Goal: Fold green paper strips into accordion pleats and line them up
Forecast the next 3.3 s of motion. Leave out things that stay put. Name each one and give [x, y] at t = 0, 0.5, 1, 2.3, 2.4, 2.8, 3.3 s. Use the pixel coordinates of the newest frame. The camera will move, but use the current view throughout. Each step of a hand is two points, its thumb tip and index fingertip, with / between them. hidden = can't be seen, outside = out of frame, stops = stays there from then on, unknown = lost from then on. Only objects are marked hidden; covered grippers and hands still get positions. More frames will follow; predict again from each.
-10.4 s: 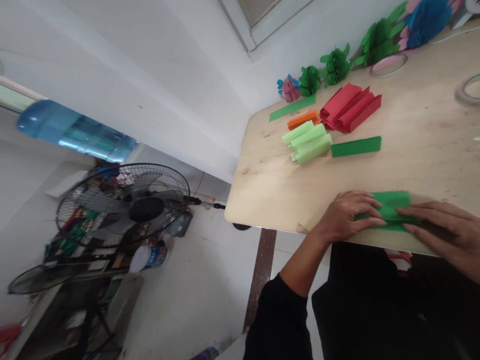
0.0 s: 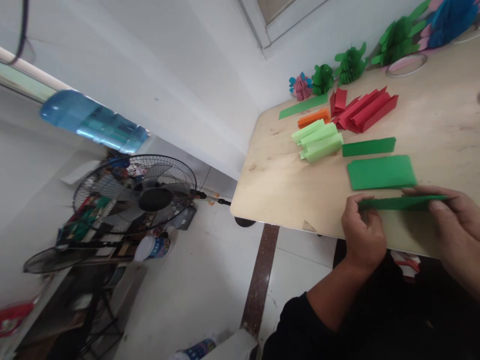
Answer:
green paper strip: [399, 203] [399, 203] [391, 206] [387, 222] stops
left hand: [373, 211]/[374, 198] [373, 212]/[375, 200] [364, 215]/[377, 208] [376, 231]/[375, 234] [375, 230]/[375, 233] [375, 223]/[370, 217] [371, 220]/[360, 205]

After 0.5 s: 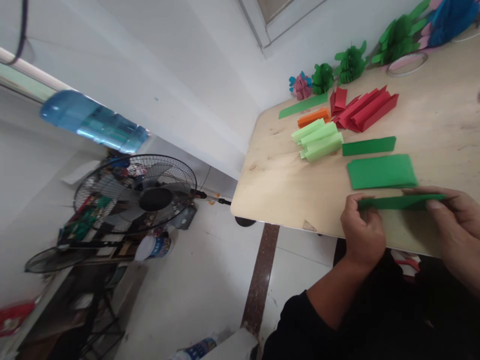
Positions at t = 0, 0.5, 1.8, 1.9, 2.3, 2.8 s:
green paper strip: [399, 202] [391, 205] [386, 221] stops
left hand: [373, 211]/[375, 199] [364, 214]/[377, 207] [376, 230]/[375, 233] [375, 229]/[375, 232] [375, 223]/[370, 216] [370, 219]/[360, 204]

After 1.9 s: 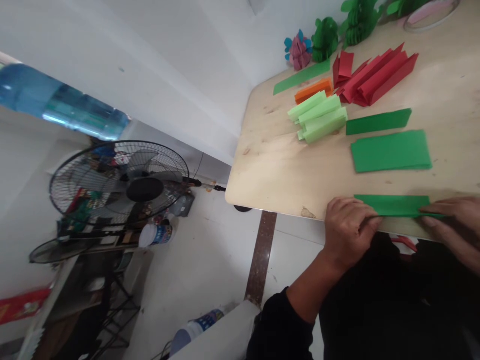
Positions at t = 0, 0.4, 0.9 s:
left hand: [382, 216]/[380, 220] [382, 210]/[376, 203] [377, 206]/[366, 190]
right hand: [430, 230]/[424, 212] [419, 217]/[429, 213] [418, 210]/[433, 209]

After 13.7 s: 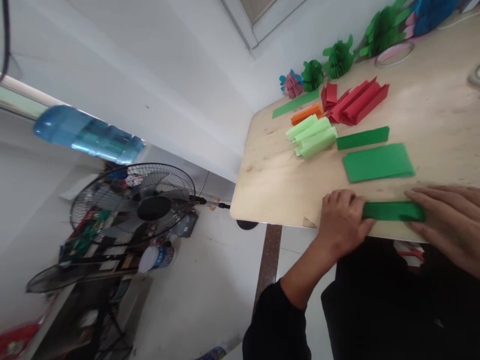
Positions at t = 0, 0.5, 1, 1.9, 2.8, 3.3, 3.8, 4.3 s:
green paper strip: [389, 211] [386, 209] [386, 207] [381, 201] [381, 202] [388, 206] [373, 146] [364, 135]
left hand: [377, 222]/[365, 203] [369, 220]/[369, 218] [370, 216]/[373, 200] [399, 239]/[390, 208] [387, 243]/[359, 209] [372, 212]/[369, 204] [357, 157]/[358, 148] [354, 144]/[352, 141]
right hand: [417, 221]/[405, 195] [419, 225]/[411, 222] [407, 211]/[401, 202] [402, 207]/[392, 185] unknown

